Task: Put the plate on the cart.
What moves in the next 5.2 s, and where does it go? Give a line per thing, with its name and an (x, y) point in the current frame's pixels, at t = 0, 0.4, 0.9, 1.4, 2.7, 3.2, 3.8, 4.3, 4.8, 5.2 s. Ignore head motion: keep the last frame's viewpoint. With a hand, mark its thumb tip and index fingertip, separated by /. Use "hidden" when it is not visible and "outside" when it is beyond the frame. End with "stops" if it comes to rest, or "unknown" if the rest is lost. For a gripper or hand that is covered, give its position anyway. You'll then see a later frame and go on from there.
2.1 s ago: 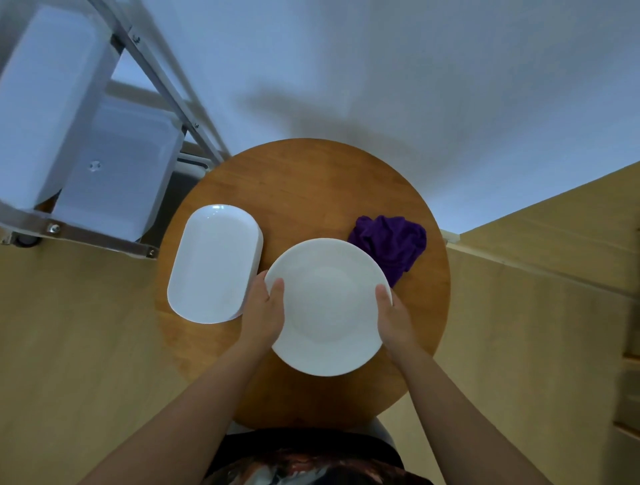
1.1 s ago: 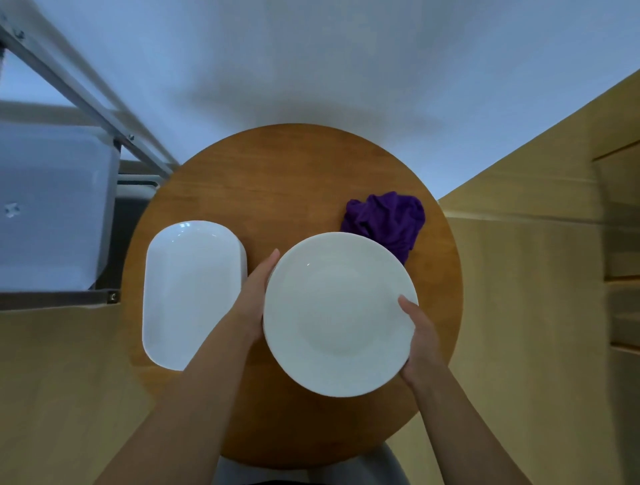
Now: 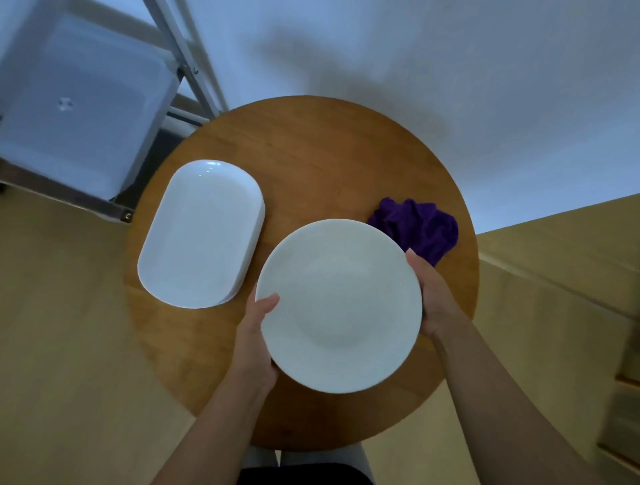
stack of round white plates: (339, 306) (343, 304) (347, 304) (340, 312) outside outside outside outside outside outside
left hand: (279, 297)/(284, 278) (272, 291)/(285, 274) (267, 290)/(277, 278) (263, 298)/(282, 287) unknown
right hand: (401, 251)/(378, 262) (395, 247)/(374, 253) (390, 230)/(371, 250) (393, 251)/(371, 261) unknown

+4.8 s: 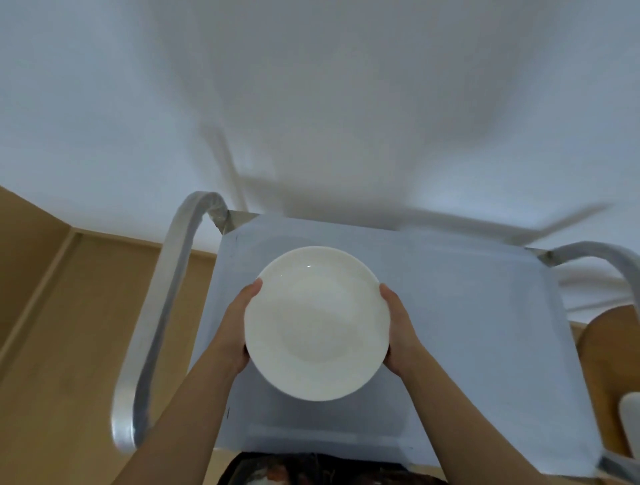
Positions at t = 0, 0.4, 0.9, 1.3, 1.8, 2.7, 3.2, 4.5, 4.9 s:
left hand: (261, 280)/(281, 283) (318, 292)/(304, 265) outside/(577, 468) outside outside outside/(615, 380) (621, 428)/(585, 429) outside outside
right hand: (378, 285)/(355, 288) (415, 326)/(416, 319) outside outside outside outside outside outside outside

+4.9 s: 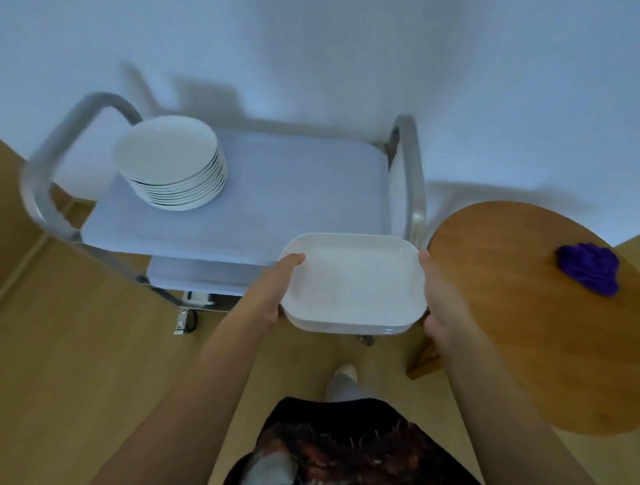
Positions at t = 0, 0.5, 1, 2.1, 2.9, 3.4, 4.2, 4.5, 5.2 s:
stack of round white plates: (170, 160) (170, 160) (170, 160) (170, 160) (170, 160) (170, 160) (179, 165) (180, 166) (188, 163)
stack of oblong white plates: (354, 282) (305, 202) (298, 175) stops
left hand: (302, 252)/(302, 265) (264, 180)/(260, 196) (264, 158)/(264, 167) (186, 221)/(186, 230) (125, 253)/(132, 261) (118, 162)/(134, 185) (149, 178)/(149, 186) (146, 179)/(148, 182) (150, 174)/(154, 175)
right hand: (418, 251)/(405, 264) (352, 175)/(347, 193) (339, 157)/(334, 172) (247, 216)/(261, 205) (170, 249)/(194, 257) (198, 143)/(212, 163) (202, 144)/(207, 150) (205, 146)/(213, 152) (214, 145)/(221, 149)

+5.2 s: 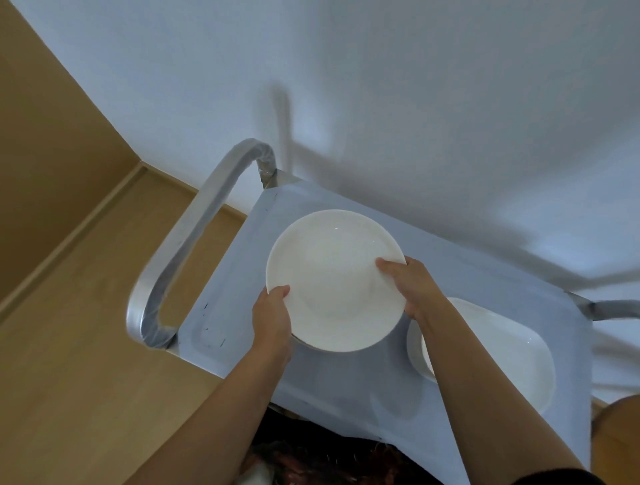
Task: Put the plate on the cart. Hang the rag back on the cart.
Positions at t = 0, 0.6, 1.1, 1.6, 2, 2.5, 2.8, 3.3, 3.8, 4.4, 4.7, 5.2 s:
stack of round white plates: (336, 281) (339, 264) (342, 265) (341, 264) (342, 264) (343, 262) (342, 260) (340, 252) stops
left hand: (284, 286)/(285, 280) (297, 269)/(291, 263) (299, 266)/(306, 270) (295, 251)/(301, 252) (296, 234)/(292, 232) (285, 260)/(264, 238) (281, 271)/(272, 240) (266, 390)/(267, 351) (283, 465)/(279, 412) outside outside outside
right hand: (376, 259)/(377, 258) (381, 245)/(380, 248) (374, 283)/(377, 282) (382, 275)/(377, 273) (382, 284)/(372, 284) (376, 303)/(401, 305) (378, 305)/(386, 296) (358, 430)/(384, 393) outside outside outside outside

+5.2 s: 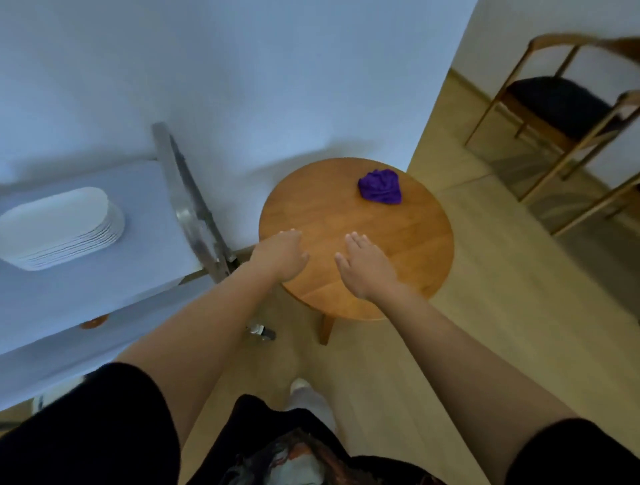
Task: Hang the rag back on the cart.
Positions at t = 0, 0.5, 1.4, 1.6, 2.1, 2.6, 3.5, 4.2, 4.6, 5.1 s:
purple rag: (380, 187) (380, 187) (379, 177) (380, 160) (337, 195) (297, 203) (309, 191) (299, 193) (301, 185) (316, 167)
left hand: (308, 249)/(299, 231) (372, 206)/(362, 194) (378, 191)/(367, 189) (368, 179)/(354, 170) (327, 163)/(331, 169) (289, 157)/(293, 188) (315, 124)/(327, 122) (222, 150)/(236, 153) (233, 126)/(237, 152) (219, 118)/(241, 125)
right hand: (336, 251)/(348, 232) (396, 212)/(406, 204) (389, 184)/(391, 183) (384, 162)/(389, 158) (336, 146)/(334, 150) (307, 160)/(306, 160) (321, 179)/(309, 164) (324, 140)/(329, 165) (332, 121)/(334, 143) (348, 110)/(350, 118)

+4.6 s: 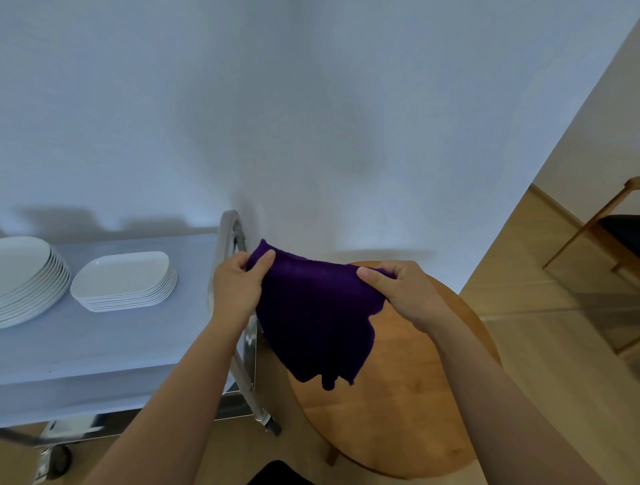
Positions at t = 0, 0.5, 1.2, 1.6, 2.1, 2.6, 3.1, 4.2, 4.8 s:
purple rag: (317, 313) (336, 300) (338, 310) (369, 298) (357, 332) (331, 339) (322, 344) (346, 374) (367, 313)
left hand: (270, 248)/(267, 270) (260, 240)/(276, 249) (285, 262)/(287, 264) (315, 296)/(312, 327) (299, 293)/(304, 312) (317, 283)/(327, 287) (325, 286)/(322, 292) (322, 347)/(320, 349) (289, 302)/(303, 299)
right hand: (358, 265)/(356, 284) (374, 260)/(374, 268) (387, 244)/(401, 265) (404, 214)/(414, 236) (413, 233)/(430, 256) (339, 309)/(329, 305) (318, 332)/(321, 318) (355, 301)/(342, 313) (416, 276)/(409, 269)

